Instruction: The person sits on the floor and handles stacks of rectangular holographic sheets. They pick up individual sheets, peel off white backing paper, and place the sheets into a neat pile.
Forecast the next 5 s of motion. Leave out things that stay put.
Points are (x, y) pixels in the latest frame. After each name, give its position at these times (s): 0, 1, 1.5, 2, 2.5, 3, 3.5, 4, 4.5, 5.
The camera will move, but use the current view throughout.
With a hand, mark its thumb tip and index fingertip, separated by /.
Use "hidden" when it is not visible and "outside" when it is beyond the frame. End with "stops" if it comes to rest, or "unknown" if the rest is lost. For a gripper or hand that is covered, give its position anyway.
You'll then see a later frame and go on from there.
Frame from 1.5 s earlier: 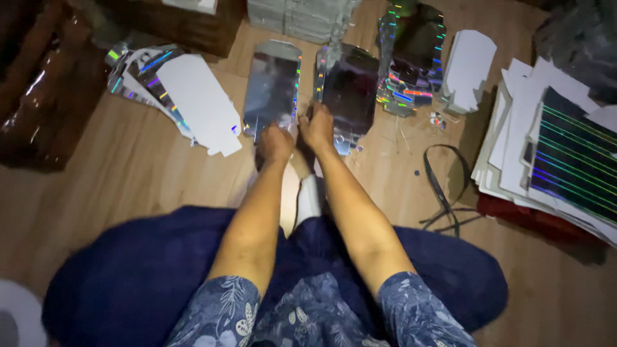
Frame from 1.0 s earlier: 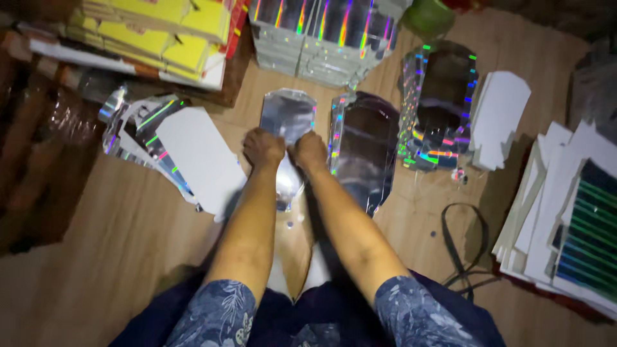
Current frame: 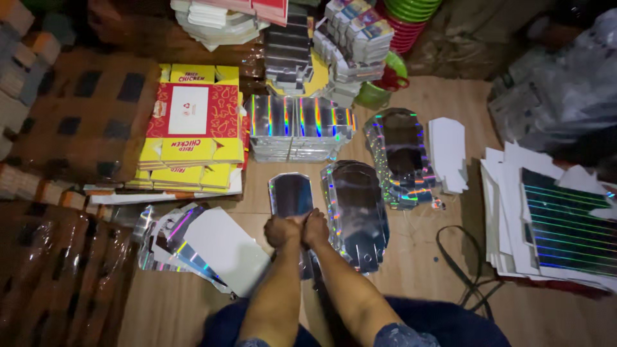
plain silver foil sheet: (292, 217) (320, 202) (337, 211) (326, 205) (356, 216) (355, 219) (355, 219) hidden hidden hidden
striped holographic sheet: hidden (300, 228) (300, 228) (300, 228) (300, 228) (289, 228) (292, 211) (362, 213) stops
left hand: (289, 219)/(280, 221) (298, 209)/(298, 205) (311, 208)/(310, 206) (306, 206)/(302, 206) (326, 222)/(318, 222) (284, 247)/(258, 247) (273, 220)/(272, 221) (337, 223)/(336, 220) (278, 245)/(262, 243) (279, 250)/(266, 245)
right hand: (294, 225)/(315, 216) (328, 209)/(345, 197) (364, 208)/(365, 205) (361, 204)/(365, 201) (375, 212)/(381, 211) (293, 246)/(308, 233) (296, 225)/(322, 208) (375, 220)/(383, 211) (308, 230)/(312, 224) (299, 244)/(311, 230)

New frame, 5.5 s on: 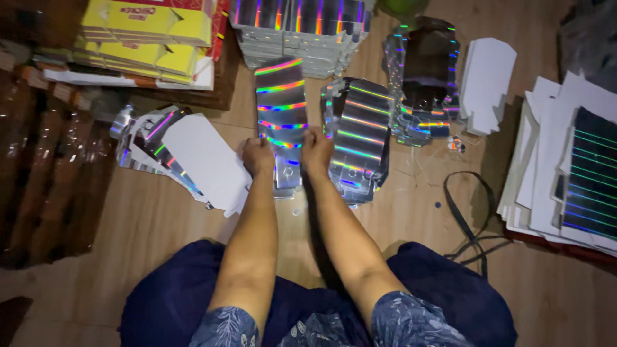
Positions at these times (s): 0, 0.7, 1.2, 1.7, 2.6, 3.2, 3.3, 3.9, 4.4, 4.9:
striped holographic sheet: (282, 121) (355, 133) (361, 134) (361, 134) hidden hidden hidden hidden hidden hidden
striped holographic sheet: hidden (274, 133) (274, 133) (275, 133) (361, 133) (342, 125) (339, 124) (340, 129) stops
striped holographic sheet: hidden hidden hidden hidden (273, 132) (273, 132) (273, 132) (273, 132) (273, 132) (286, 123)
left hand: (265, 138)/(264, 145) (305, 146)/(292, 142) (275, 161)/(257, 153) (274, 157)/(256, 151) (337, 149)/(314, 131) (322, 148)/(299, 137) (322, 151)/(296, 139) (277, 147)/(260, 141) (278, 163)/(254, 155) (274, 138)/(272, 133)
right hand: (310, 135)/(308, 134) (364, 135)/(369, 134) (282, 159)/(292, 155) (289, 153)/(296, 142) (372, 145)/(388, 143) (344, 140)/(364, 132) (341, 139)/(357, 132) (333, 128)/(340, 121) (291, 168)/(294, 152) (310, 139)/(325, 129)

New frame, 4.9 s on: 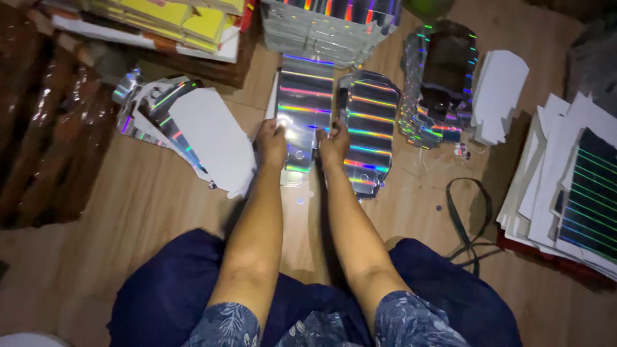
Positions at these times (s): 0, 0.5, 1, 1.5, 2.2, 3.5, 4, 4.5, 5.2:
striped holographic sheet: (304, 114) (365, 125) (365, 125) (365, 125) (365, 125) (365, 125) hidden hidden hidden
white die-cut sheet: hidden (272, 128) (282, 123) (280, 122) (211, 136) (209, 144) stops
striped holographic sheet: hidden (303, 111) (303, 111) (303, 111) (303, 111) (295, 104) (367, 126) stops
striped holographic sheet: hidden hidden hidden hidden hidden hidden (286, 122) (286, 122) (312, 105)
left hand: (282, 128)/(280, 122) (327, 143)/(327, 137) (277, 148)/(245, 132) (260, 132)/(259, 132) (203, 153)/(186, 156) (274, 124)/(271, 121) (338, 140)/(334, 138) (280, 148)/(250, 140) (289, 118)/(287, 114)
right hand: (318, 132)/(333, 123) (379, 140)/(389, 141) (287, 152)/(301, 146) (295, 140)/(311, 133) (244, 144)/(250, 144) (310, 128)/(328, 122) (382, 144)/(396, 138) (302, 146)/(317, 135) (327, 125)/(340, 116)

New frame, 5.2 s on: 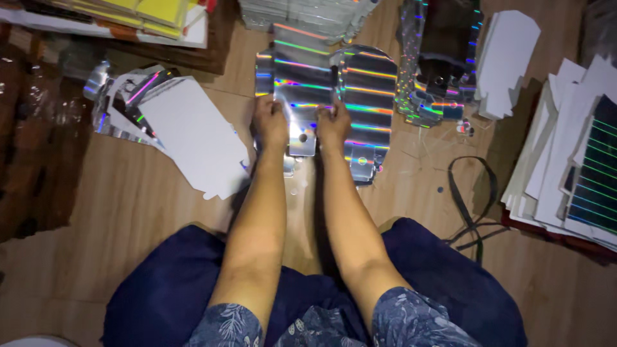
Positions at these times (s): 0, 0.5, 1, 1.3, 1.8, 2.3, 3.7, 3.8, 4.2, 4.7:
striped holographic sheet: (303, 90) (360, 106) (368, 107) (368, 107) (368, 107) hidden hidden hidden hidden hidden
striped holographic sheet: hidden (280, 108) (280, 108) (282, 96) (330, 89) (353, 97) (362, 110) stops
striped holographic sheet: hidden hidden hidden hidden (275, 103) (275, 103) (275, 103) (275, 103) (282, 100) (294, 84)
left hand: (280, 104)/(278, 100) (328, 125)/(321, 116) (274, 138)/(242, 126) (268, 127)/(262, 121) (299, 109)/(299, 108) (318, 98)/(319, 108) (302, 120)/(285, 111) (283, 123)/(261, 117) (269, 136)/(254, 127) (270, 105)/(272, 103)
right hand: (321, 110)/(334, 100) (376, 126)/(388, 122) (288, 134)/(312, 117) (289, 133)/(313, 116) (344, 107)/(359, 96) (365, 113)/(374, 105) (349, 111)/(363, 106) (324, 114)/(337, 106) (285, 134)/(309, 117) (311, 102)/(323, 94)

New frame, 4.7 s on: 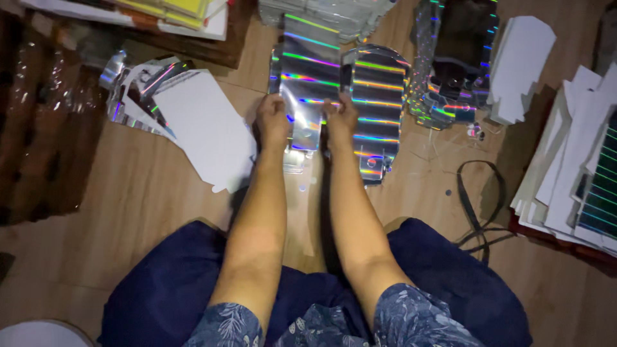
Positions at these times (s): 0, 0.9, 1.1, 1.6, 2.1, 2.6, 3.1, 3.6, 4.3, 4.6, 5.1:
striped holographic sheet: (308, 84) (375, 108) (375, 108) (375, 108) hidden hidden hidden hidden hidden hidden hidden
striped holographic sheet: hidden (293, 97) (293, 97) (318, 82) (368, 109) (374, 110) (374, 110) hidden hidden hidden hidden
striped holographic sheet: hidden hidden hidden hidden (293, 100) (293, 100) (307, 74) (369, 108) (374, 111) stops
striped holographic sheet: hidden hidden hidden hidden hidden hidden hidden (291, 100) (291, 100) (291, 100) (300, 82)
left hand: (283, 104)/(285, 102) (285, 130)/(252, 119) (283, 131)/(258, 118) (293, 99)/(291, 96) (335, 127)/(326, 122) (286, 131)/(257, 121) (281, 106)/(280, 104) (345, 123)/(338, 123) (306, 116)/(283, 105) (281, 131)/(251, 118) (278, 109)/(275, 106)
right hand: (324, 103)/(337, 95) (310, 123)/(319, 108) (296, 137)/(308, 116) (331, 106)/(348, 95) (381, 126)/(393, 119) (301, 136)/(314, 116) (311, 119)/(326, 112) (387, 123)/(398, 120) (361, 116)/(367, 108) (304, 132)/(312, 112) (296, 126)/(314, 109)

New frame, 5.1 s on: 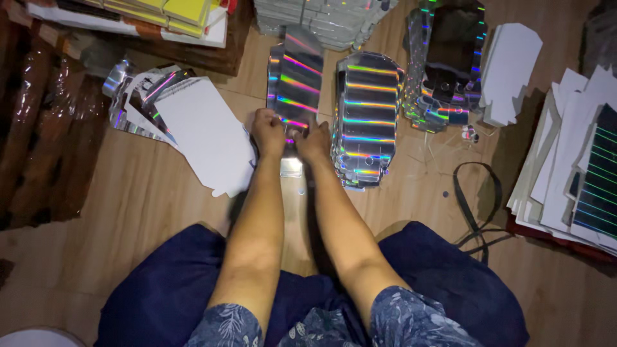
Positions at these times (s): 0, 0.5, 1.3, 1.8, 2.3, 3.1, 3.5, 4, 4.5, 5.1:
striped holographic sheet: (298, 89) (370, 106) (371, 117) (371, 117) (371, 117) (371, 117) hidden hidden hidden hidden
striped holographic sheet: hidden (290, 102) (290, 102) (292, 98) (290, 98) (319, 72) (367, 113) (373, 112) stops
striped holographic sheet: hidden hidden hidden hidden hidden hidden (287, 103) (287, 103) (292, 101) (323, 81)
left hand: (277, 116)/(273, 112) (339, 124)/(336, 121) (283, 137)/(256, 128) (280, 136)/(260, 126) (272, 128)/(262, 124) (289, 104)/(287, 109) (343, 129)/(334, 134) (286, 133)/(257, 122) (290, 135)/(258, 125) (308, 109)/(301, 111)
right hand: (294, 132)/(312, 116) (382, 124)/(398, 111) (298, 140)/(311, 125) (299, 134)/(319, 126) (303, 129)/(312, 129) (330, 114)/(336, 106) (383, 127)/(390, 126) (323, 120)/(332, 110) (300, 138)/(319, 120) (347, 110)/(350, 108)

